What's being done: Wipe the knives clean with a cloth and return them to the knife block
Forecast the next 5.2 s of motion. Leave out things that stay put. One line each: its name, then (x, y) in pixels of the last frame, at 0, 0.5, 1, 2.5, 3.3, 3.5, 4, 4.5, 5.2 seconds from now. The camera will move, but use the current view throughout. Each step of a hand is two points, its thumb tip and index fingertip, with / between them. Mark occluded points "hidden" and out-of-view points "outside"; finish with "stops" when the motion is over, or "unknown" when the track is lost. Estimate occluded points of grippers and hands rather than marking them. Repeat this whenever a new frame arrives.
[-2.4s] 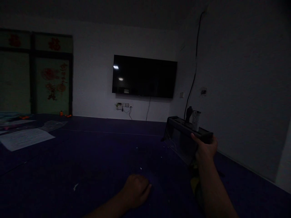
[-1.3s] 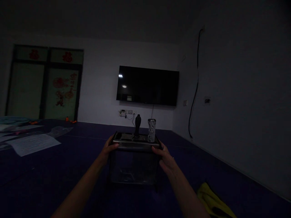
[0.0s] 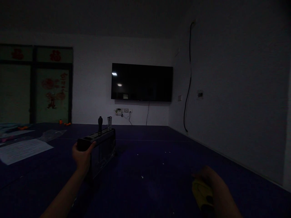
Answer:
yellow and grey cloth: hidden (203, 194) (201, 186) (134, 192) (136, 187) (138, 185) (140, 185) (140, 183) (154, 192)
steel cleaver: (110, 128) (109, 128) (108, 128) (108, 127) (108, 127) (109, 126) (109, 127) (110, 118) (137, 162)
left hand: (96, 141)/(82, 141) (95, 142)/(80, 142) (94, 141)/(75, 139) (125, 172)/(129, 173) (121, 151)/(119, 149) (115, 127)/(112, 125) (112, 125)/(110, 127) (114, 110)/(113, 111) (138, 194)/(148, 183)

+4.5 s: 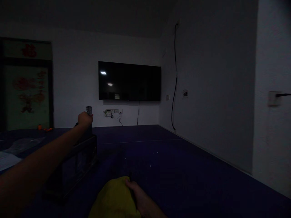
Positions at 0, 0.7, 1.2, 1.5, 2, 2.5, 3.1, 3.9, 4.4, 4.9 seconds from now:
yellow and grey cloth: (115, 199) (129, 207) (127, 207) (126, 199) (124, 203) (139, 190) (127, 190) (127, 190) (127, 191) (125, 191)
steel cleaver: (89, 124) (113, 174) (116, 185) (116, 181) (112, 180) (112, 179) (112, 179) (116, 178) (122, 183) (115, 183)
left hand: (94, 114)/(93, 115) (111, 213)/(123, 199) (114, 210)/(119, 206) (120, 202)/(115, 206) (117, 199)/(122, 203) (118, 208)/(118, 210) (122, 213)/(123, 207) (119, 217)/(123, 207) (120, 211)/(125, 215) (113, 207)/outside
right hand: (125, 180)/(119, 187) (126, 178)/(121, 183) (121, 181)/(120, 181) (123, 178)/(123, 177) (122, 180)/(121, 183) (145, 170)/(145, 170) (129, 213)/(111, 198) (130, 209)/(112, 197) (124, 209)/(116, 201) (122, 211)/(116, 200)

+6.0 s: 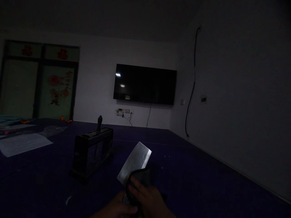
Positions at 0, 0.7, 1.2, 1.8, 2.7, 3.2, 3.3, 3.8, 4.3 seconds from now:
yellow and grey cloth: (140, 184) (144, 180) (140, 183) (144, 180) (148, 181) (147, 181) (147, 182) (150, 182) (151, 182)
steel cleaver: (133, 170) (133, 172) (133, 169) (134, 175) (133, 178) (133, 175) (133, 175) (134, 178) (135, 178)
left hand: (138, 212)/(140, 199) (137, 211)/(133, 205) (139, 214)/(142, 202) outside/(131, 210) outside/(127, 214) outside/(129, 209) (134, 217)/(129, 209) outside/(128, 216) outside
right hand: (136, 202)/(127, 188) (149, 196)/(134, 174) (136, 205)/(128, 190) (148, 192)/(137, 168) (149, 187)/(145, 166) (149, 193)/(140, 169) (149, 193)/(140, 169) (152, 182)/(149, 163) (152, 183)/(151, 162)

